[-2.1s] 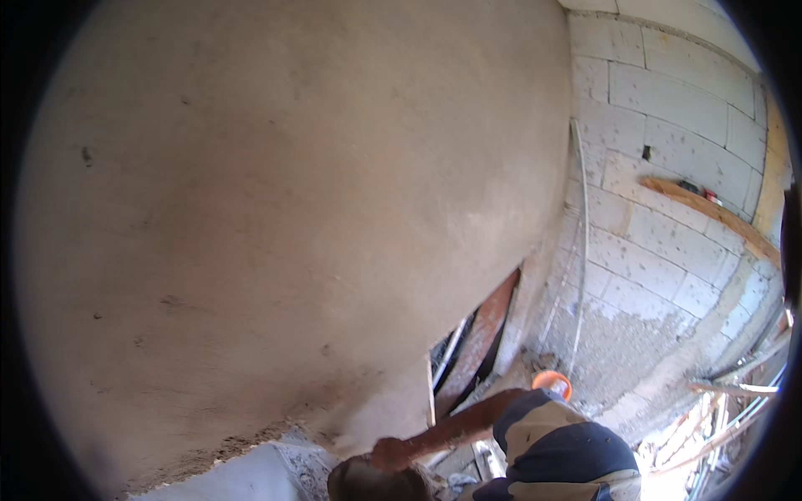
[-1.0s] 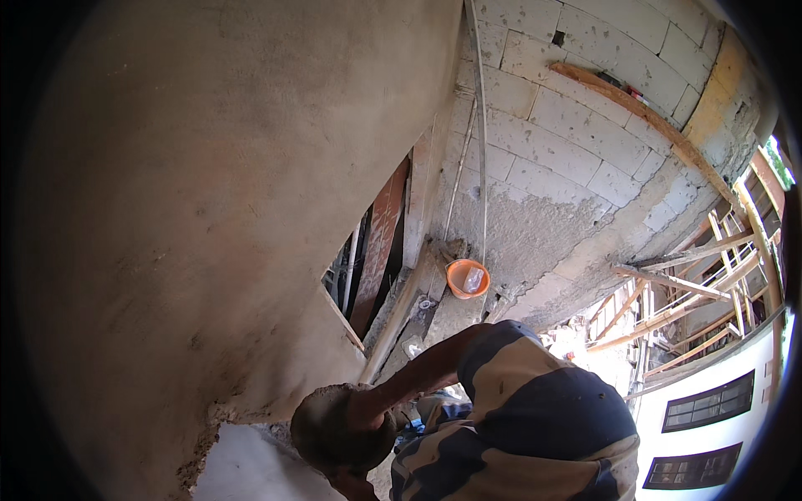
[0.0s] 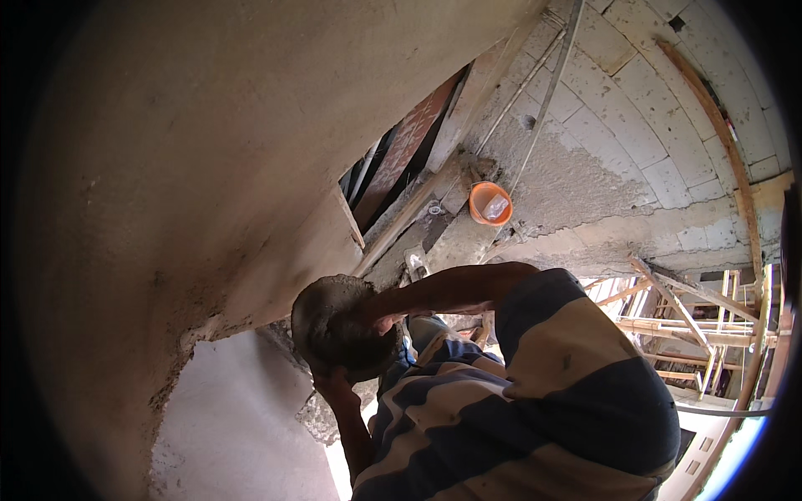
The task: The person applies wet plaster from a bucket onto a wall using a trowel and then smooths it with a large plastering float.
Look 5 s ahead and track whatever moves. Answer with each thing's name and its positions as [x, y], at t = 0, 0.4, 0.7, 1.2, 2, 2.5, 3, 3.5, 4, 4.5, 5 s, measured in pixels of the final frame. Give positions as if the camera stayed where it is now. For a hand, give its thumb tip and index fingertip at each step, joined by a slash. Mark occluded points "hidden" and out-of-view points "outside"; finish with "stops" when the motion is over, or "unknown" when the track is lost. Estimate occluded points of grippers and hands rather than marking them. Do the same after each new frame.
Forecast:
plaster-coated bucket: [343, 328] [342, 339] [348, 349] [339, 360] [350, 384] [352, 402] [353, 419] [349, 440] [367, 447] [336, 418] [335, 436]
wooden-handled trowel: [338, 307] [337, 313] [332, 326] hidden hidden hidden [369, 377] [343, 432] [159, 396] [324, 388] [336, 406]
left hand: [344, 370]/[325, 350] [344, 379]/[330, 366] [357, 379]/[340, 372] [361, 387]/[345, 386] [374, 397]/[361, 402] [384, 412]/[371, 417] [382, 427]/[377, 430] [383, 449]/[374, 450] [394, 455]/[387, 456] [365, 427]/[358, 430] [371, 450]/[357, 450]
right hand: [375, 325]/[370, 324] [366, 316]/[369, 313] [356, 315]/[354, 314] [366, 338]/[365, 332] [352, 338]/[341, 332] [364, 367]/[357, 360] [368, 377]/[357, 371] [352, 413]/[334, 405] [175, 395]/[176, 376] [332, 378]/[326, 378] [346, 390]/[328, 385]

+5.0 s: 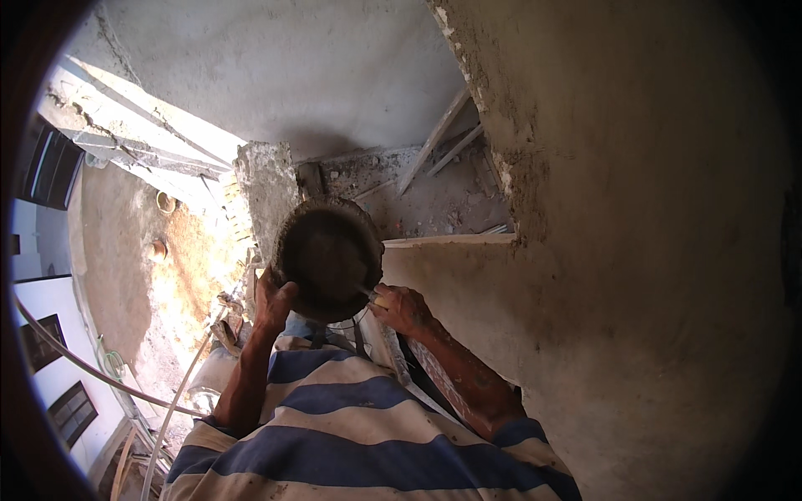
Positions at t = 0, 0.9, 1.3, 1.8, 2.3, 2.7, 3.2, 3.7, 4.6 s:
plaster-coated bucket: [328, 259] [315, 250] [354, 272] [283, 216] [276, 223] [354, 248] [316, 212] [270, 176] [334, 222]
wooden-handled trowel: [351, 278] [398, 240] [369, 291] [309, 234] [450, 185] [371, 259] [330, 236] [500, 80] [349, 249]
left hand: [292, 288]/[290, 261] [292, 273]/[285, 252] [327, 298]/[319, 278] [254, 255]/[251, 234] [248, 251]/[244, 230] [327, 271]/[318, 251] [280, 244]/[277, 219] [240, 208]/[239, 189] [297, 248]/[294, 228]
right hand: [370, 307]/[377, 288] [424, 278]/[432, 264] [373, 310]/[379, 301] [361, 259]/[363, 258] [464, 232]/[475, 219] [376, 284]/[382, 280] [361, 267]/[370, 252] [511, 101]/[504, 112] [371, 272]/[380, 261]

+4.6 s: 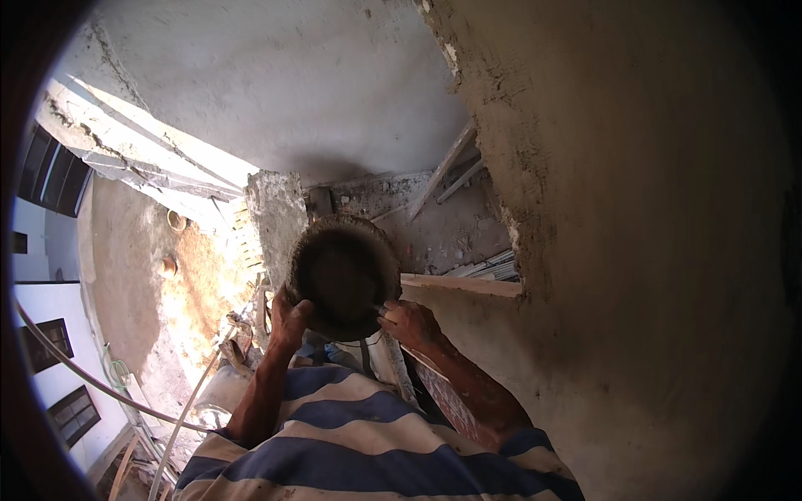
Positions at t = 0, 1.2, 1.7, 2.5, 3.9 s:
plaster-coated bucket: [345, 277] [357, 264] [318, 240] [281, 219] [256, 194]
wooden-handled trowel: [360, 298] [379, 272] [334, 253] [431, 130] [351, 85]
left hand: [309, 303]/[305, 280] [333, 288]/[323, 263] [283, 272]/[283, 250] [256, 248]/[251, 231] [231, 234]/[229, 219]
right hand: [380, 321]/[389, 310] [391, 284]/[394, 283] [365, 279]/[373, 268] [453, 169]/[466, 164] [378, 98]/[379, 110]

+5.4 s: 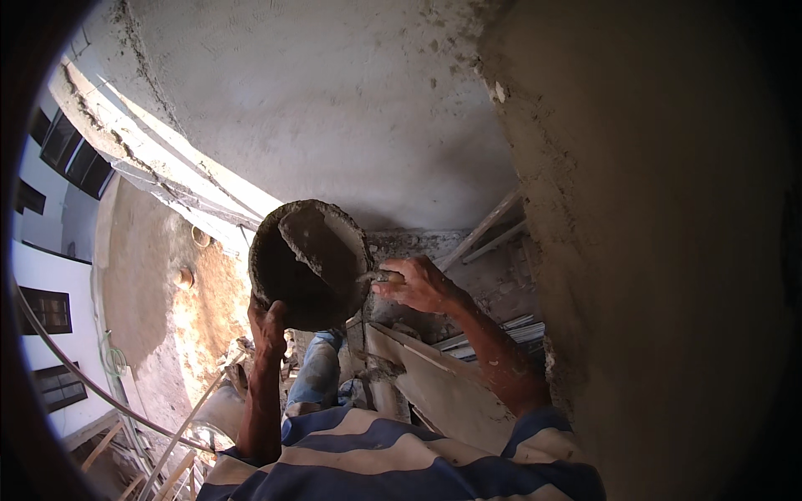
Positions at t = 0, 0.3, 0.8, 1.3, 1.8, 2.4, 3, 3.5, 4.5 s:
plaster-coated bucket: [311, 266] [284, 259] [387, 308] [388, 327] [344, 283] [265, 248] [380, 322] [330, 292] [371, 331]
wooden-handled trowel: [338, 261] [524, 133] [420, 288] [398, 342] [357, 295] [471, 112] [402, 317] [332, 296] [395, 316]
left hand: [281, 305]/[275, 282] [258, 293]/[252, 273] [353, 336]/[343, 311] [357, 360]/[341, 328] [312, 318]/[305, 293] [239, 284]/[234, 268] [361, 349]/[345, 328] [294, 330]/[293, 307] [341, 352]/[337, 327]
right hand: [377, 288]/[386, 273] [527, 147]/[525, 160] [421, 319]/[423, 307] [404, 348]/[410, 342] [378, 326]/[386, 310] [473, 138]/[468, 145] [402, 341]/[404, 335] [367, 325]/[373, 307] [397, 351]/[399, 336]

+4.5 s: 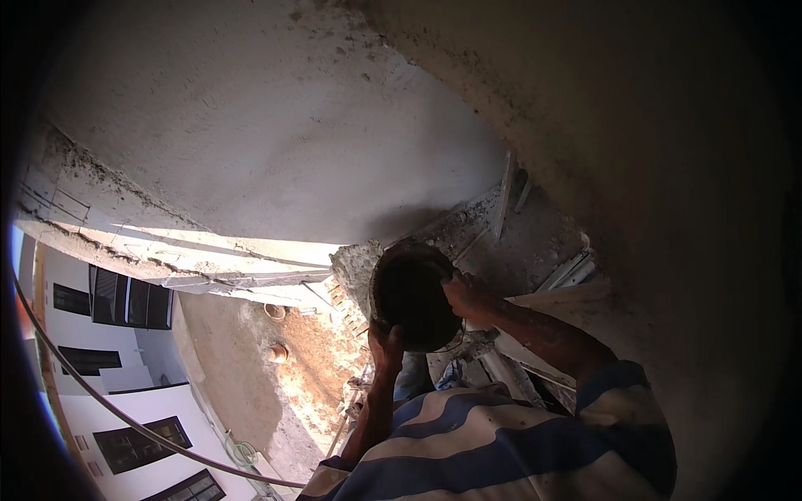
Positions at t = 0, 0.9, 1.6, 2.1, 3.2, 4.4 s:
plaster-coated bucket: [416, 297] [431, 316] [444, 331] [434, 338] [425, 339] [337, 253]
wooden-handled trowel: [435, 276] [436, 316] [432, 331] [428, 343] [457, 317] [370, 271]
left hand: [397, 326]/[386, 307] [417, 339]/[411, 323] [424, 364]/[411, 339] [408, 381]/[400, 356] [419, 369]/[389, 345] [334, 299]/[304, 279]
right hand: [451, 306]/[448, 293] [451, 315]/[454, 313] [465, 335]/[465, 330] [437, 341]/[430, 349] [478, 339]/[472, 328] [373, 285]/[371, 266]

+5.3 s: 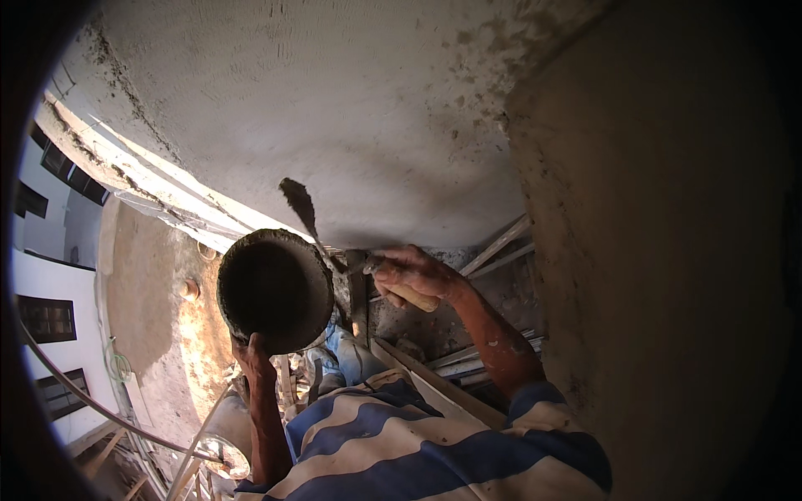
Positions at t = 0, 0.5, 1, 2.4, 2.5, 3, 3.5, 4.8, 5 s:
plaster-coated bucket: [276, 291] [286, 293] [277, 320] [278, 344] [282, 334] [265, 346] [266, 316] [276, 332] [273, 341]
wooden-handled trowel: [326, 250] [531, 148] [491, 137] [285, 341] [314, 311] [584, 116] [495, 137] [421, 230] [343, 279]
left hand: [258, 335]/[249, 317] [267, 329]/[259, 311] [260, 347]/[252, 334] [266, 354]/[260, 344] [263, 360]/[257, 348] [258, 366]/[255, 362] [254, 344]/[249, 334] [261, 353]/[253, 342] [260, 363]/[256, 354]
right hand: [382, 269]/[377, 270] [541, 177]/[544, 172] [494, 155]/[502, 159] [387, 354]/[376, 321] [403, 313]/[389, 290] [585, 165]/[583, 163] [494, 166]/[505, 161] [462, 291]/[474, 262] [424, 287]/[418, 272]

